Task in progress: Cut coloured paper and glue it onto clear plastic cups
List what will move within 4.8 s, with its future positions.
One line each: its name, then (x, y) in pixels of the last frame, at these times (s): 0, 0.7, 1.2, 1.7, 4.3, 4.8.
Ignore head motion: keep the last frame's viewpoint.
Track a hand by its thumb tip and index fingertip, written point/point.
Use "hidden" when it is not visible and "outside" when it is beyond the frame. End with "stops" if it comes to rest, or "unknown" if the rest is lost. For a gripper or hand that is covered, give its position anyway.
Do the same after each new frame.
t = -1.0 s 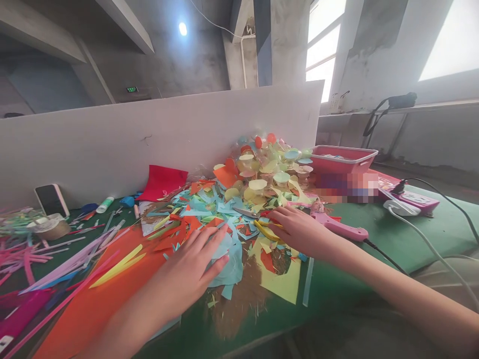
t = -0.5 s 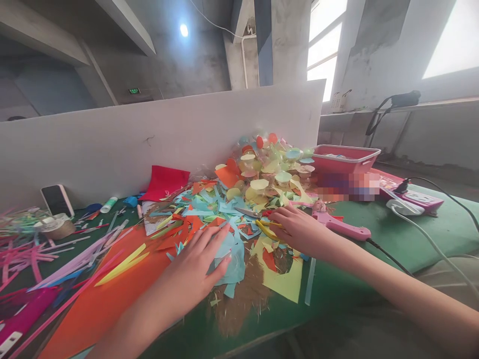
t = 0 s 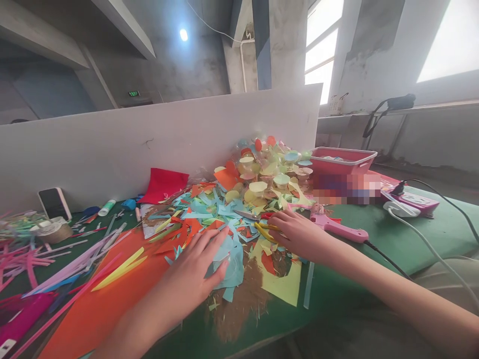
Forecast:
clear plastic cup with blue paper ends: (226, 259) (222, 259) (221, 247) (214, 215) (192, 221) (190, 220)
yellow-handled scissors: (260, 226) (260, 226) (260, 226) (255, 207) (240, 233) (241, 231)
left hand: (225, 259)/(229, 229) (221, 260)/(210, 228) (222, 255)/(216, 236) (219, 224)/(215, 213) (212, 222)/(196, 213) (210, 221)/(194, 212)
right hand: (270, 231)/(269, 233) (270, 224)/(272, 226) (276, 227)/(274, 225) (263, 218)/(270, 222) (231, 251)/(247, 250) (232, 246)/(250, 254)

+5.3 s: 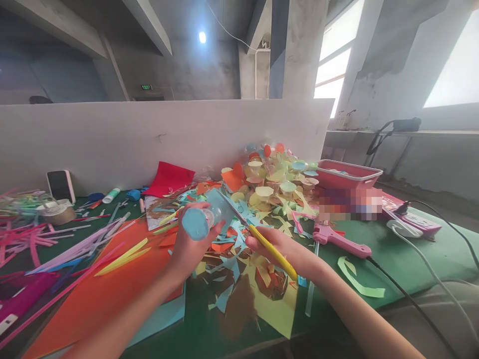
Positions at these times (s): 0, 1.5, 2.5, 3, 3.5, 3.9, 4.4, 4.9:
clear plastic cup with blue paper ends: (204, 217) (204, 216) (203, 211) (207, 214) (207, 210) (208, 208) (203, 216) (204, 212)
left hand: (224, 220)/(208, 208) (218, 223)/(210, 205) (218, 222)/(211, 204) (218, 223)/(212, 204) (216, 223)/(210, 206) (214, 221)/(214, 202) (221, 222)/(211, 207) (220, 221)/(206, 206)

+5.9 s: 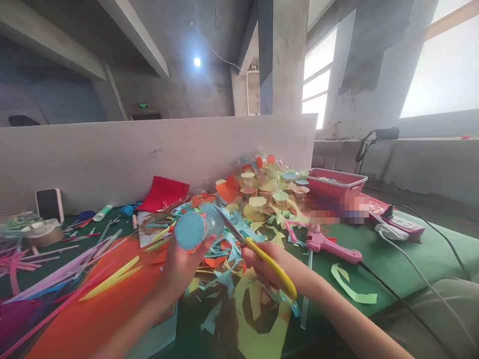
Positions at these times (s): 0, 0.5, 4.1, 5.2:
left hand: (214, 234)/(204, 219) (213, 234)/(202, 217) (209, 233)/(200, 225) (212, 237)/(201, 234)
right hand: (239, 252)/(259, 268) (238, 264)/(254, 268) (236, 260)/(257, 271) (238, 253)/(258, 271)

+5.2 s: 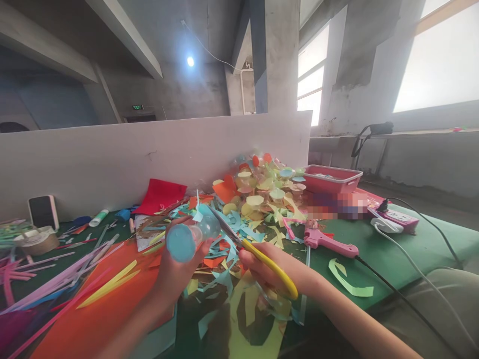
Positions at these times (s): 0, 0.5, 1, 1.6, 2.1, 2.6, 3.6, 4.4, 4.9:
left hand: (209, 238)/(198, 235) (209, 238)/(193, 234) (209, 238)/(194, 225) (204, 235)/(194, 230) (204, 238)/(194, 221) (211, 240)/(197, 227) (210, 236)/(195, 220) (210, 237)/(199, 219) (208, 239)/(200, 221)
right hand: (234, 254)/(255, 270) (233, 260)/(256, 271) (236, 261)/(252, 270) (237, 259)/(253, 271) (234, 261)/(253, 270) (237, 254)/(254, 269) (235, 264)/(255, 270) (237, 255)/(262, 265) (235, 259)/(253, 265)

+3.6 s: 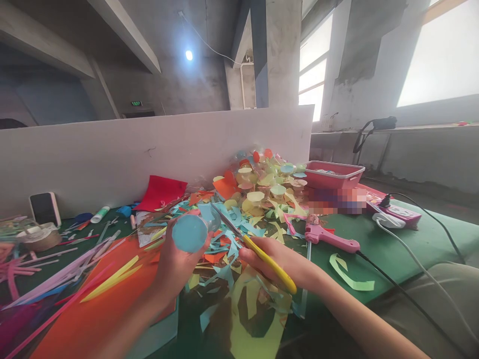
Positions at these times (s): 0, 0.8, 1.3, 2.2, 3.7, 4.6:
right hand: (236, 259)/(256, 265) (238, 250)/(262, 260) (236, 254)/(253, 260) (238, 249)/(261, 261) (233, 251)/(261, 264) (229, 250)/(251, 261)

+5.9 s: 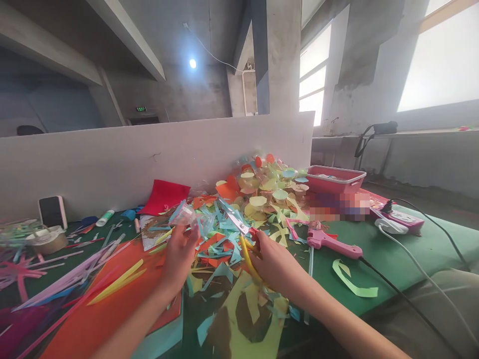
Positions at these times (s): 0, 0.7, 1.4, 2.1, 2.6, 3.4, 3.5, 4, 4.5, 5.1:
clear plastic cup with blue paper ends: (186, 218) (193, 216) (231, 256) (236, 246) stops
yellow-handled scissors: (243, 236) (238, 243) (242, 263) stops
left hand: (201, 221)/(201, 220) (200, 222)/(203, 220) (231, 254)/(233, 247) (227, 250)/(229, 245) (214, 233)/(213, 235) (215, 253)/(240, 250) (216, 254)/(241, 251) (220, 255)/(235, 258) (219, 256)/(233, 255) (212, 251)/(215, 258)
right hand: (249, 251)/(252, 248) (247, 253)/(250, 244) (239, 265)/(238, 215) (247, 263)/(239, 221) (246, 264)/(237, 220) (245, 272)/(230, 226) (246, 272)/(229, 227) (242, 273)/(223, 236) (235, 278)/(224, 235) (240, 277)/(228, 233)

